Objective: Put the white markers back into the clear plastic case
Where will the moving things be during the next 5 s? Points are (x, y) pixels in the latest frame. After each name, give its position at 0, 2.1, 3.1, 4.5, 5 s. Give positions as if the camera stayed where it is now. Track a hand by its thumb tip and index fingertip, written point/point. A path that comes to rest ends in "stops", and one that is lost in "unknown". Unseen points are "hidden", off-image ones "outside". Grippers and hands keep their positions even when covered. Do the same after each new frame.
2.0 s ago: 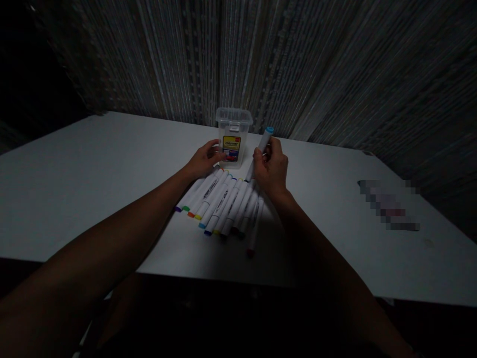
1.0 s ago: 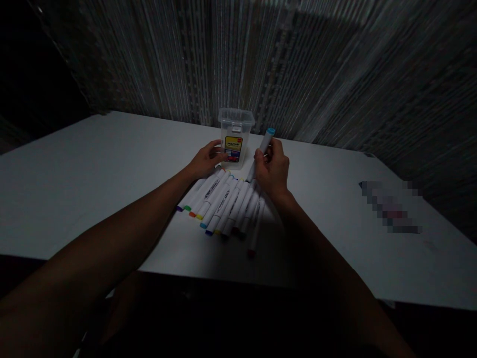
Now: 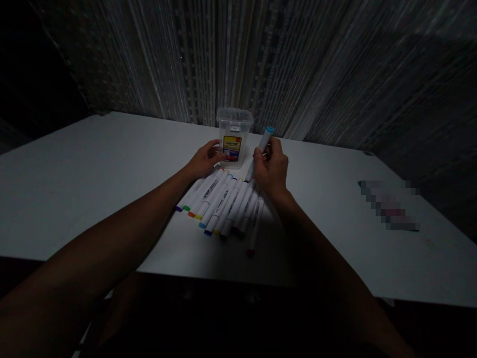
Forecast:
white marker with light blue cap: (260, 150) (259, 150) (259, 150) (259, 153) (277, 135)
right hand: (255, 148)/(258, 137) (256, 148)/(258, 137) (254, 147)/(256, 141) (257, 149)/(259, 140) (279, 127)/(279, 129)

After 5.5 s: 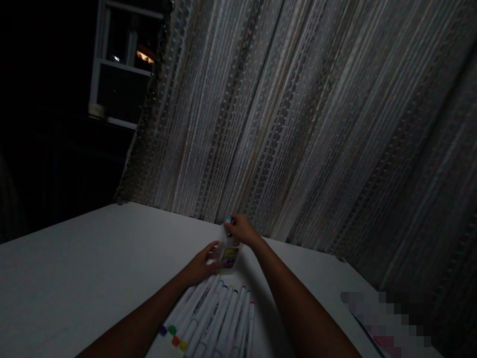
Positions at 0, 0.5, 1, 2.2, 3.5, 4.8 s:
white marker with light blue cap: (227, 234) (223, 242) (223, 242) (224, 244) (223, 244) (223, 251)
right hand: (227, 223)/(226, 226) (227, 227)/(224, 227) (228, 232)/(224, 225) (230, 232)/(228, 233) (230, 235)/(227, 239) (256, 263)/(250, 259)

